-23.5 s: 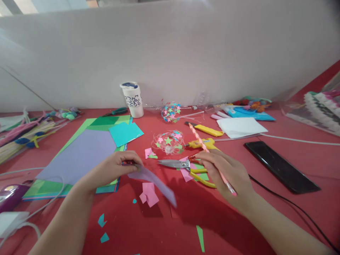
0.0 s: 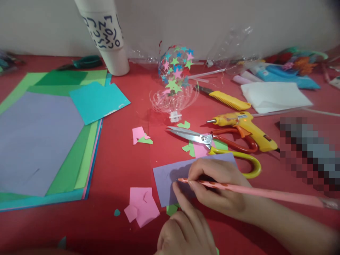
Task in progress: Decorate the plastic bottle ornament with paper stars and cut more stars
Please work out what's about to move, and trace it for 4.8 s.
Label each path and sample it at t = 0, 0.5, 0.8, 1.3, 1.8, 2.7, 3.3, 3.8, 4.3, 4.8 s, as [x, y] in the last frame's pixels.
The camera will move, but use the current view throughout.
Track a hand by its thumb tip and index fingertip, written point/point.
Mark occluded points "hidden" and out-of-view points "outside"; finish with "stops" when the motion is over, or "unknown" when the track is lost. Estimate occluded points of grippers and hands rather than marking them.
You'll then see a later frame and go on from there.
purple paper strip: hidden hidden hidden [190, 183] [198, 182] [191, 183] [190, 182] [158, 103] [131, 80] [173, 94]
pink pencil: [255, 192] [256, 190] [261, 182] [222, 221] hidden hidden hidden [193, 203] stops
scissors with yellow and red handles: [211, 142] [211, 142] [211, 142] [211, 142] [211, 142] [214, 143] [213, 146] [288, 144] [211, 179] [216, 188]
right hand: [195, 179]/[196, 190] [194, 178]/[196, 188] [195, 164]/[193, 168] [190, 171]/[180, 169] [216, 160]/[210, 160] [228, 150]/[224, 148] [220, 154]/[223, 150] [258, 163]/[258, 144] [202, 188]/[226, 190] [202, 198]/[230, 202]

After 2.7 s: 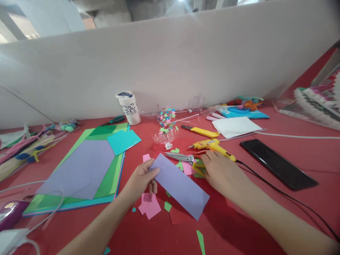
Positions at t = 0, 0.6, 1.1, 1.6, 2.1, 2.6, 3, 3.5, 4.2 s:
purple paper strip: [180, 186] [178, 184] [157, 139] [144, 132] [162, 136] [159, 145] [159, 149] [160, 150] [150, 140]
scissors with yellow and red handles: [194, 160] [192, 162] [207, 152] [188, 178] [186, 180] [184, 181] [184, 181] [185, 182] [189, 176]
left hand: [162, 170]/[160, 171] [152, 161]/[152, 164] [144, 156]/[139, 153] [135, 152]/[132, 151] [147, 158]/[144, 160] [150, 160]/[147, 163] [153, 162]/[150, 164] [156, 164]/[154, 167] [165, 175]/[162, 173]
right hand: [203, 164]/[203, 164] [198, 167]/[202, 165] [199, 162]/[204, 155] [185, 186]/[201, 188] [181, 187]/[200, 192] [180, 188]/[194, 193] [180, 189]/[194, 195] [180, 189]/[192, 196] [180, 186]/[197, 186]

